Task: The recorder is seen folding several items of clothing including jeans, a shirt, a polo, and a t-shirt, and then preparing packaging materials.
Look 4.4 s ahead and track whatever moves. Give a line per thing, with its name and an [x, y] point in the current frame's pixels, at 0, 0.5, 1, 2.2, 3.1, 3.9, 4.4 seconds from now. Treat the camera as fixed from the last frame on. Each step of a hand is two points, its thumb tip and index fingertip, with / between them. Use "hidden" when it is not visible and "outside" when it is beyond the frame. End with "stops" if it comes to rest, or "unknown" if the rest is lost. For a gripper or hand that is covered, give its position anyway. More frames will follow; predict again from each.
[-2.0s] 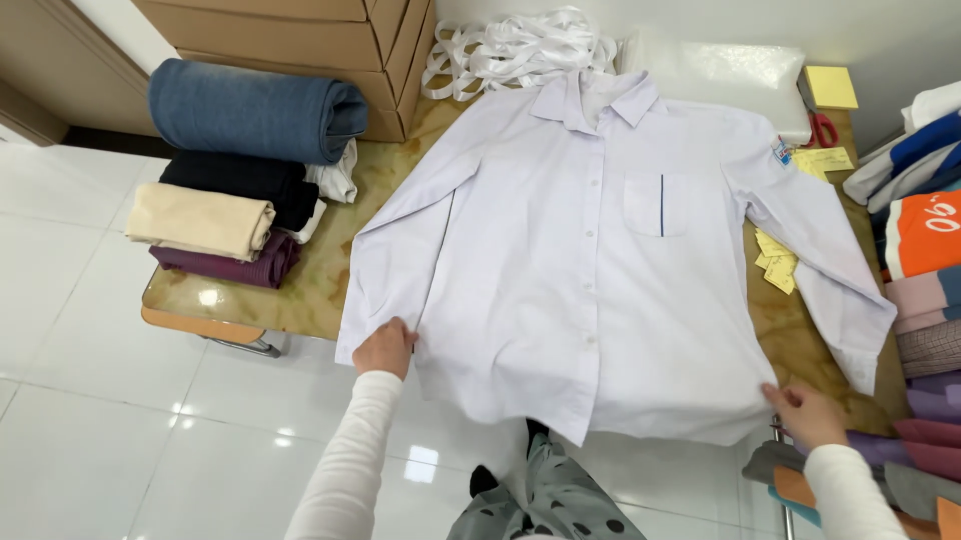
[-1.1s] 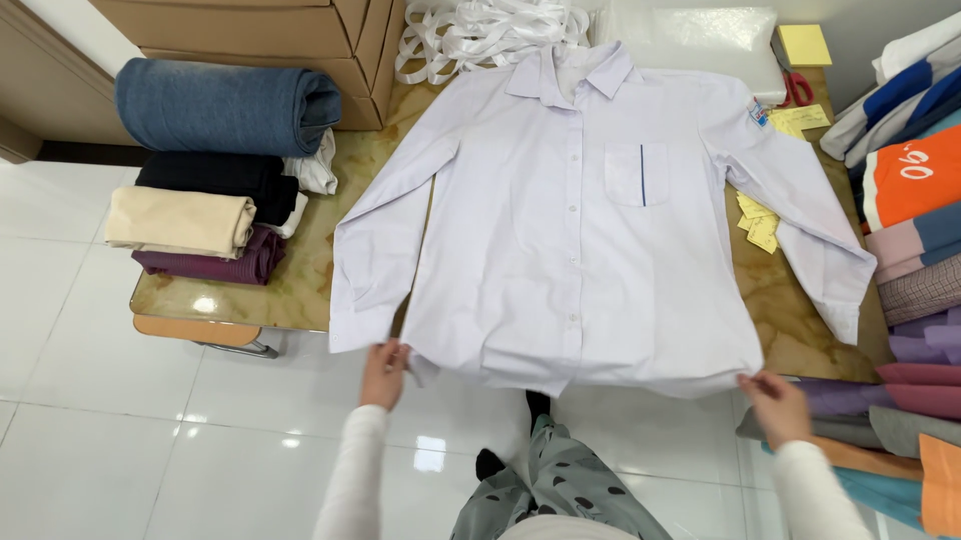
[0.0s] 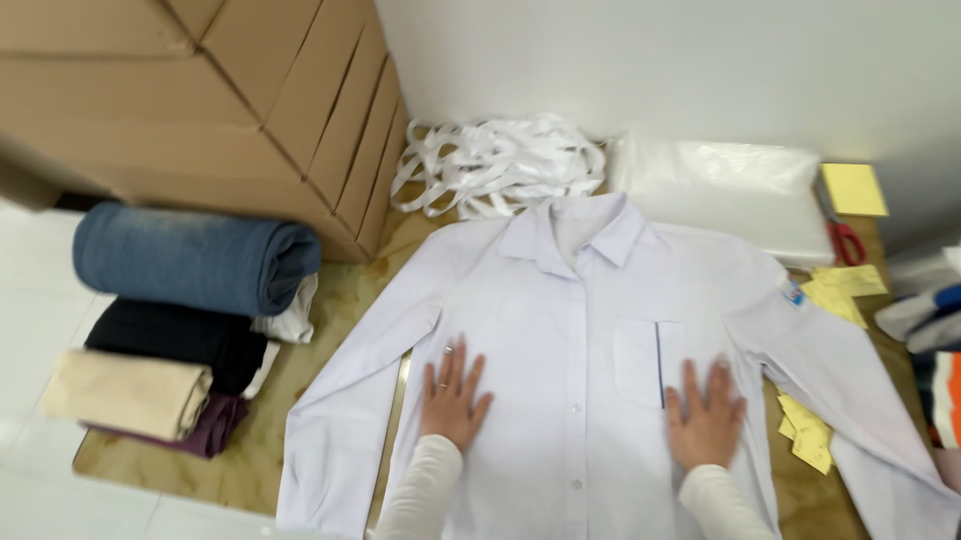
white long-sleeved shirt: [578, 382] [578, 382] [551, 408] [591, 395] [605, 411] [598, 385] [598, 385]
left hand: [491, 394]/[480, 353] [283, 527]/[260, 539] [226, 509]/[219, 508] [452, 327]/[451, 346] [462, 330]/[450, 347] [519, 307]/[512, 265] [514, 314]/[497, 272]
right hand: [669, 391]/[690, 359] [642, 397]/[653, 373] [594, 434]/[595, 413] [583, 519]/[610, 463] outside [628, 490]/[651, 452] [934, 539]/outside

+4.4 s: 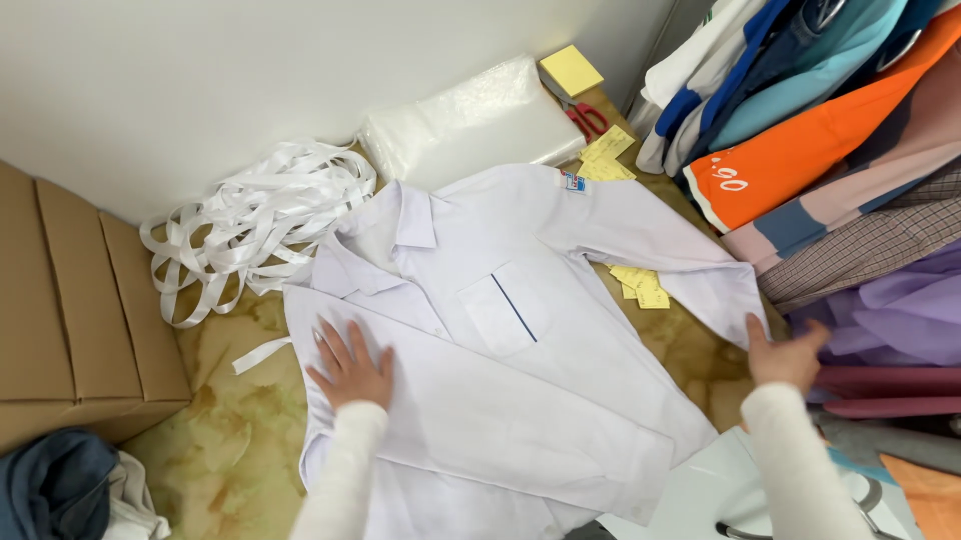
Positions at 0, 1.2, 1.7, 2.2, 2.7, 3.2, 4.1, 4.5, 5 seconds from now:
white long-sleeved shirt: [488, 368] [491, 350] [472, 345] [472, 344] [467, 327] [440, 303] [467, 345] [465, 341] [476, 369]
left hand: [386, 348]/[344, 321] [498, 459]/[468, 459] [408, 511]/[404, 507] [391, 536]/outside [301, 299]/[296, 310] [257, 259]/[246, 264] [322, 348]/[305, 367] [303, 327]/[298, 326] [323, 444]/[321, 430]
right hand: [759, 313]/[808, 315] [643, 310]/[641, 306] [592, 244]/[581, 256] [601, 246]/[613, 241] [510, 176]/[514, 164] [487, 150]/[486, 141] [514, 215]/[521, 214] [518, 202]/[514, 198] [577, 282]/[572, 272]

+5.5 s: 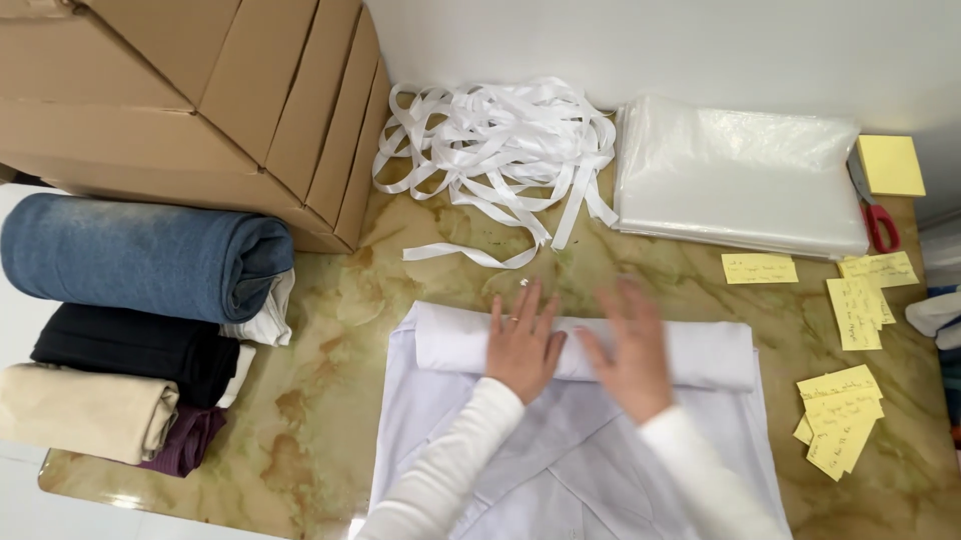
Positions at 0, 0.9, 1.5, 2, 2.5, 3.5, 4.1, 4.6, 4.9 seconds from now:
white long-sleeved shirt: [578, 413] [583, 412] [573, 453] [573, 463] [567, 463] [576, 442] [579, 474] [580, 497] [577, 498]
left hand: [558, 336]/[553, 297] [455, 340]/[451, 314] [413, 415]/[429, 396] [550, 394]/[544, 352] [455, 390]/[432, 331] [425, 408]/[423, 382] [417, 469]/[428, 459] [514, 456]/[502, 422] [543, 479]/[529, 432]
right hand: [582, 332]/[599, 289] [700, 367]/[702, 329] [726, 455]/[700, 419] [577, 395]/[582, 360] [695, 412]/[713, 353] [735, 423]/[735, 378] [732, 473]/[711, 445] [635, 443]/[645, 413] [623, 480]/[629, 443]

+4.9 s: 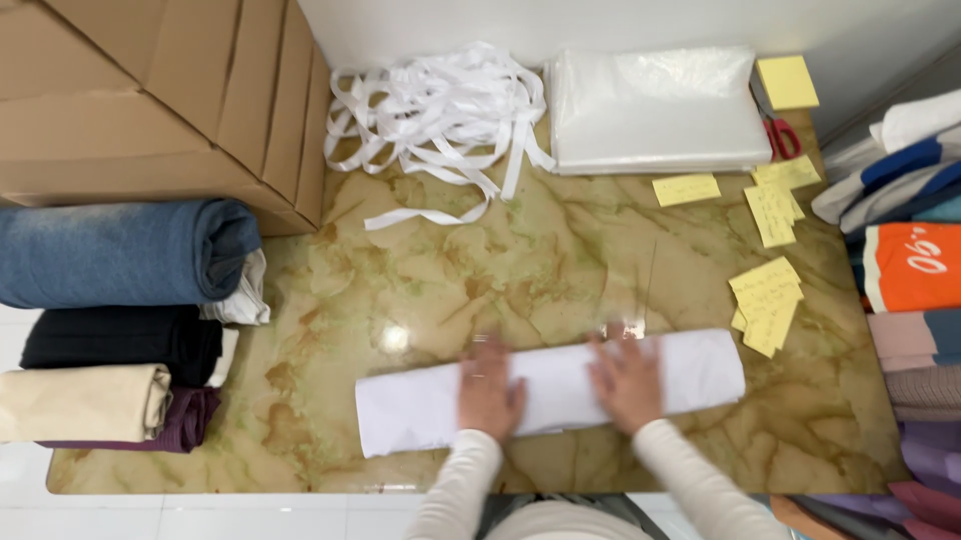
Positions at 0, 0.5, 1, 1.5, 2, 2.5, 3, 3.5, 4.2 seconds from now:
white long-sleeved shirt: [553, 390] [544, 387] [532, 395] [590, 401] [603, 411] [611, 426] [594, 403] [402, 387] [84, 315]
left hand: [522, 381]/[503, 343] [380, 424]/[346, 436] [394, 417]/[398, 412] [688, 481]/[674, 464] [688, 449]/[681, 444] [580, 404]/[547, 371] [527, 414]/[486, 415] [318, 422]/[307, 418] outside
right hand: [590, 368]/[591, 335] [646, 373]/[659, 333] [556, 376]/[535, 382] [646, 399]/[619, 403] [683, 418]/[670, 424] [684, 406]/[695, 408] [650, 385]/[674, 399] [464, 362]/[467, 354] [168, 304]/[201, 267]

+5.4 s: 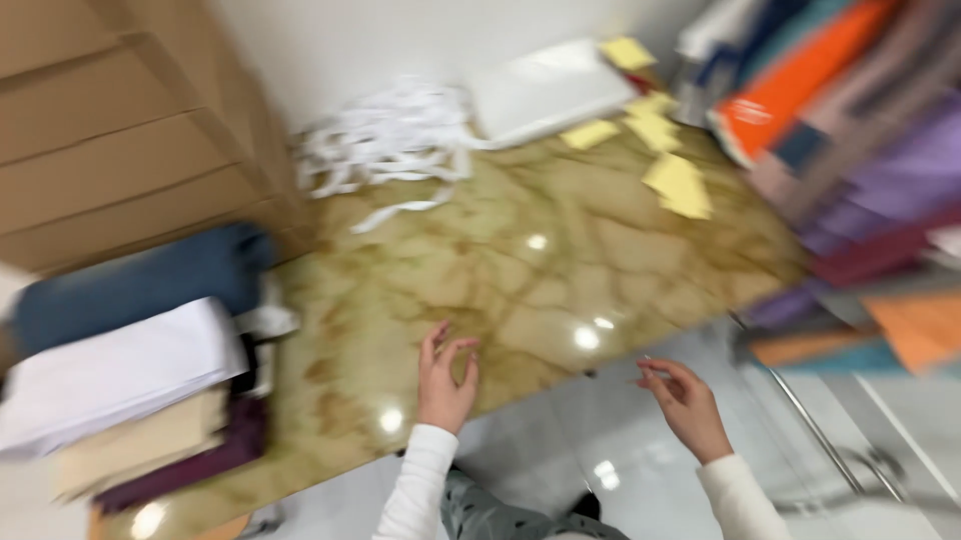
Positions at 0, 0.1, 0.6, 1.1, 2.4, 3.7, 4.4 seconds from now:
light blue polo shirt: [844, 360] [844, 360] [844, 360] [844, 360] [903, 426] [751, 457] outside
left hand: [473, 360]/[472, 345] [533, 356]/[536, 343] [840, 365]/[856, 361] outside outside [868, 435]/[839, 421] outside
right hand: [652, 377]/[645, 367] [715, 398]/[703, 387] [939, 448]/[918, 427] outside outside outside outside

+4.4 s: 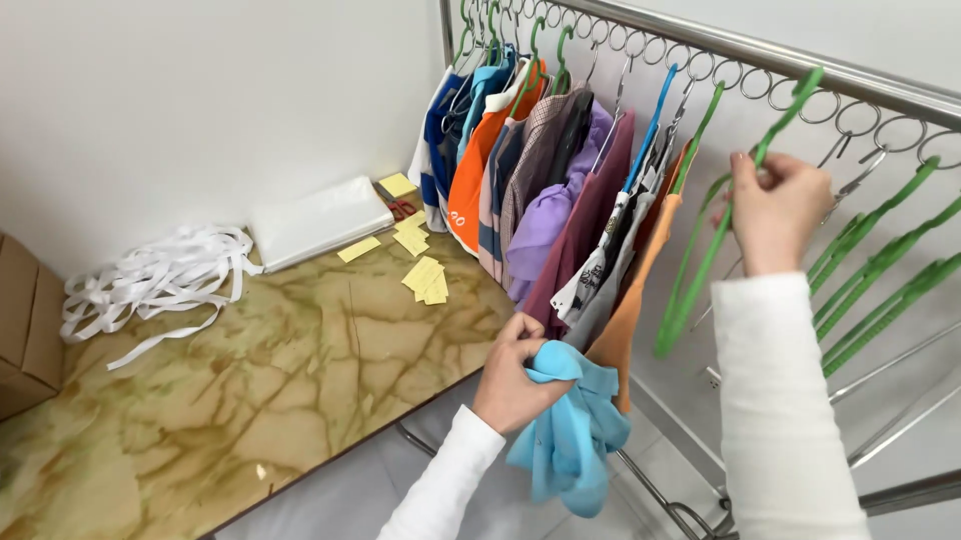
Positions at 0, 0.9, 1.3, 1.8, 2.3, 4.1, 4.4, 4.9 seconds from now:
light blue polo shirt: [571, 428] [472, 439] [426, 486] outside outside [265, 391] [242, 364] [253, 369]
green plastic hanger: [718, 233] [739, 267] hidden hidden hidden hidden hidden hidden
left hand: [570, 378]/[554, 368] [475, 356]/[465, 351] [353, 431]/[346, 432] outside outside outside outside [85, 312]/[73, 312]
right hand: [737, 153]/[741, 162] [747, 213]/[742, 212] [432, 439]/[435, 407] [181, 502]/[134, 504] [78, 537]/outside [395, 200]/[394, 202] [306, 215]/[314, 211] [300, 239]/[304, 234]

